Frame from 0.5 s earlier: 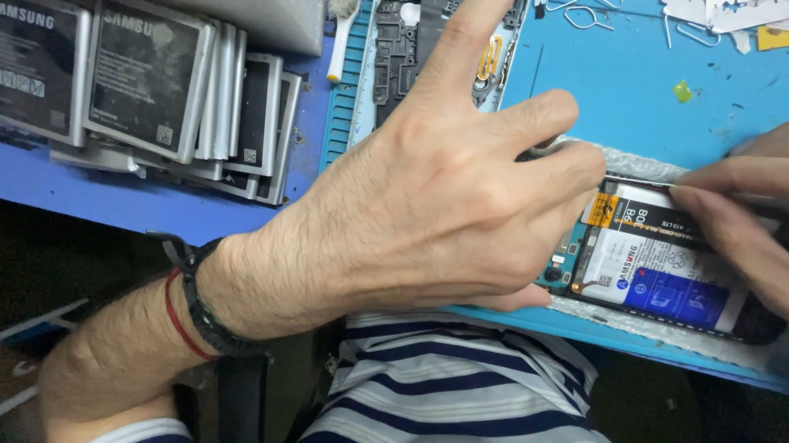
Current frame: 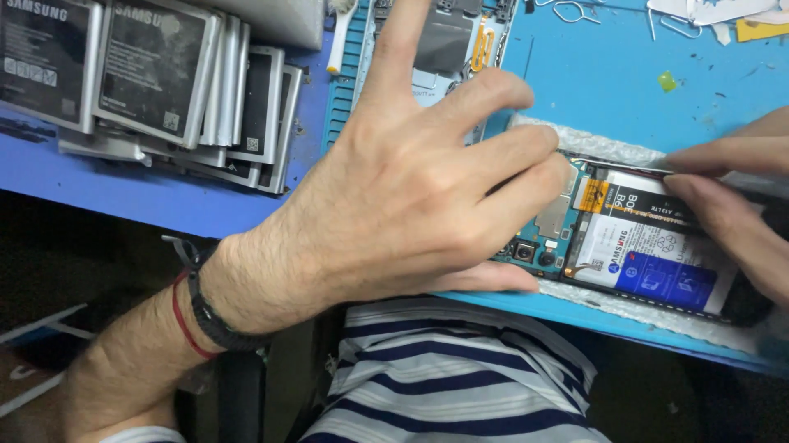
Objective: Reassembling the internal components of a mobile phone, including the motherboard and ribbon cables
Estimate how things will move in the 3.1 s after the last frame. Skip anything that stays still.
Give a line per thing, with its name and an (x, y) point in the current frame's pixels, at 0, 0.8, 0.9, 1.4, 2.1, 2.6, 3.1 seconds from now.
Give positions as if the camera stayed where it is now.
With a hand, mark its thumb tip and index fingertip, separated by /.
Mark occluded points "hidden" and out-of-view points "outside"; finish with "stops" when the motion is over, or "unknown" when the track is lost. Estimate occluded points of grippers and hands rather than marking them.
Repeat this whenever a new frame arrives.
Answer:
thin white antenna cable: (641, 170) (625, 176) (625, 176) (628, 174) (622, 174) (625, 174) (628, 178)
left hand: (545, 290)/(517, 163) (535, 292)/(542, 155) (535, 293)/(539, 154) (547, 291)/(535, 153) (539, 295)/(522, 156) (535, 294)/(530, 162) (534, 290)/(548, 157)
right hand: (675, 185)/(660, 159) (582, 157)/(582, 154) (583, 156)/(585, 155) (603, 154)/(605, 156) (584, 147)/(595, 158) (621, 157)/(625, 157) (665, 175)/(661, 167)

